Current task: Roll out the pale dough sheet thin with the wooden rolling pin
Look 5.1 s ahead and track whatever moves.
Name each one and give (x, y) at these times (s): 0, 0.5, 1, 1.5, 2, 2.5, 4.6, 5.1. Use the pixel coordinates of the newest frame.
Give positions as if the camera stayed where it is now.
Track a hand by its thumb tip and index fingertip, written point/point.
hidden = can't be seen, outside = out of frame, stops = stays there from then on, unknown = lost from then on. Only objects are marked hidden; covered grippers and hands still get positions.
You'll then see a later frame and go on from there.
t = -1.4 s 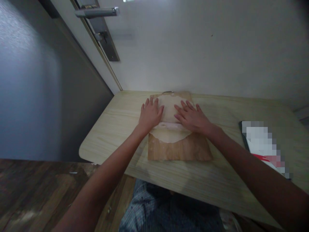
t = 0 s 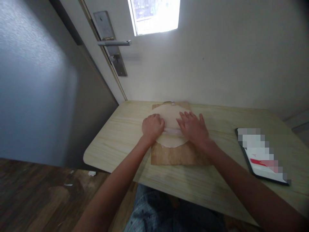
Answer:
wooden rolling pin: (173, 132) (171, 129) (171, 127) (169, 131) (169, 136) (170, 126) (173, 125) (176, 119)
left hand: (161, 119)/(159, 120) (162, 118)/(159, 119) (163, 114)/(157, 109) (162, 124)/(159, 117) (160, 136)/(159, 125) (149, 123)/(148, 116) (159, 121)/(159, 118) (159, 107)/(160, 108)
right hand: (178, 120)/(180, 113) (178, 117)/(179, 110) (175, 114)/(177, 108) (174, 124)/(175, 116) (174, 138)/(175, 129) (186, 137)/(189, 130) (186, 137)/(189, 131) (189, 135)/(193, 129)

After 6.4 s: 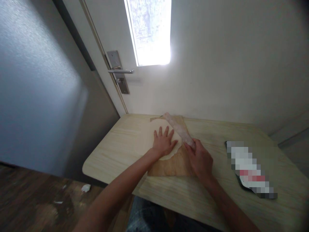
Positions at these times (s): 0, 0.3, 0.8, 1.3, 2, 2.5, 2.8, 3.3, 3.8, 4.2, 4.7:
wooden rolling pin: (180, 130) (180, 130) (172, 136) (170, 147) (172, 140) (173, 139) (168, 142) (168, 143) (172, 141) (174, 137) (174, 137)
left hand: (178, 141)/(173, 131) (181, 151)/(176, 136) (167, 155)/(169, 146) (166, 135)/(162, 130) (170, 121)/(167, 124) (166, 119)/(164, 123) (160, 130)/(160, 127) (160, 132)/(160, 125) (168, 124)/(166, 120) (175, 119)/(171, 120) (168, 121)/(167, 121)
right hand: (187, 144)/(190, 141) (186, 144)/(190, 141) (182, 147)/(185, 142) (176, 151)/(177, 144) (174, 145)/(176, 134) (173, 143)/(178, 133) (173, 150)/(173, 140) (173, 153)/(173, 140) (172, 146)/(175, 134) (175, 140)/(178, 132) (174, 140)/(179, 132)

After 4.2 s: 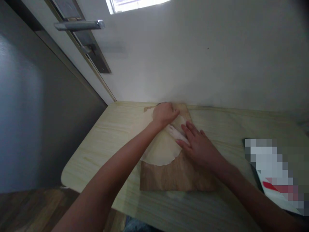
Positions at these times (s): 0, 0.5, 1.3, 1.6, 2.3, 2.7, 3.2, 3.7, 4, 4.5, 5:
wooden rolling pin: (176, 133) (176, 133) (166, 146) (168, 139) (169, 122) (170, 126) (170, 138) (172, 129) (172, 125) (173, 125) (174, 140)
left hand: (177, 109)/(171, 110) (168, 112)/(166, 111) (154, 140)/(152, 136) (160, 131)/(159, 125) (159, 104)/(157, 108) (158, 112)/(156, 114) (157, 133)/(157, 125) (162, 118)/(161, 112) (163, 111)/(161, 112) (162, 113)/(158, 114) (160, 134)/(157, 121)
right hand: (177, 140)/(181, 127) (176, 140)/(181, 127) (171, 158)/(172, 140) (170, 142)/(172, 127) (177, 106)/(180, 109) (179, 116)/(181, 115) (178, 141)/(175, 131) (181, 124)/(179, 112) (183, 115)/(181, 105) (184, 115)/(183, 114) (186, 149)/(184, 139)

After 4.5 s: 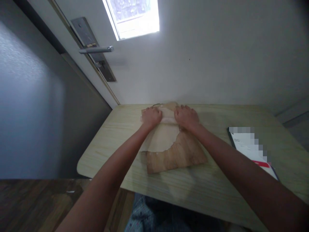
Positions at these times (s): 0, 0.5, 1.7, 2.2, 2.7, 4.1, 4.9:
wooden rolling pin: (169, 121) (170, 131) (177, 133) (181, 134) (186, 140) (175, 133) (179, 133)
left hand: (159, 111)/(156, 112) (158, 127)/(155, 117) (188, 111)/(183, 108) (193, 111)/(185, 112) (202, 117)/(191, 113) (177, 109)/(176, 107) (185, 109)/(182, 110)
right hand: (177, 111)/(177, 111) (179, 138)/(178, 130) (170, 154)/(164, 146) (173, 152)/(167, 148) (174, 152)/(169, 148) (168, 154)/(164, 150) (170, 152)/(165, 149)

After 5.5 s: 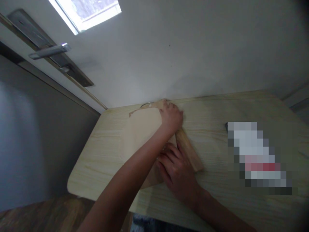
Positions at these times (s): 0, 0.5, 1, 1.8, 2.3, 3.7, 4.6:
wooden rolling pin: (172, 140) (177, 141) (173, 133) (159, 121) (164, 115) (161, 129) (161, 115)
left hand: (183, 112)/(176, 109) (190, 112)/(182, 111) (169, 107)/(176, 97) (154, 121)/(152, 115) (157, 101)/(154, 106) (156, 131)/(150, 120) (153, 101)/(151, 106)
right hand: (160, 163)/(156, 161) (164, 160)/(159, 156) (172, 160)/(158, 151) (163, 130)/(167, 117) (170, 104)/(173, 103) (163, 136)/(168, 120) (162, 104)/(167, 107)

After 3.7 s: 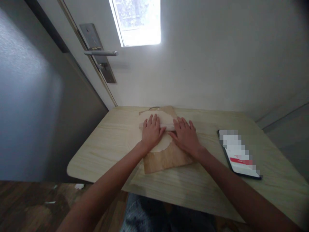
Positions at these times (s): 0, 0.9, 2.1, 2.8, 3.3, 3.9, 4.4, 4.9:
wooden rolling pin: (168, 127) (167, 117) (167, 129) (166, 118) (166, 118) (166, 125) (167, 133) (162, 123)
left hand: (165, 127)/(160, 119) (163, 105)/(159, 110) (167, 129)/(165, 126) (165, 106)/(162, 111) (164, 106)/(161, 110) (164, 121)/(162, 121) (161, 135)/(160, 134) (151, 109)/(149, 113)
right hand: (169, 132)/(174, 120) (170, 108)/(173, 112) (169, 131)/(166, 124) (167, 107)/(168, 112) (167, 107)/(168, 111) (167, 123)/(167, 122) (173, 136)/(169, 131) (165, 115)/(167, 110)

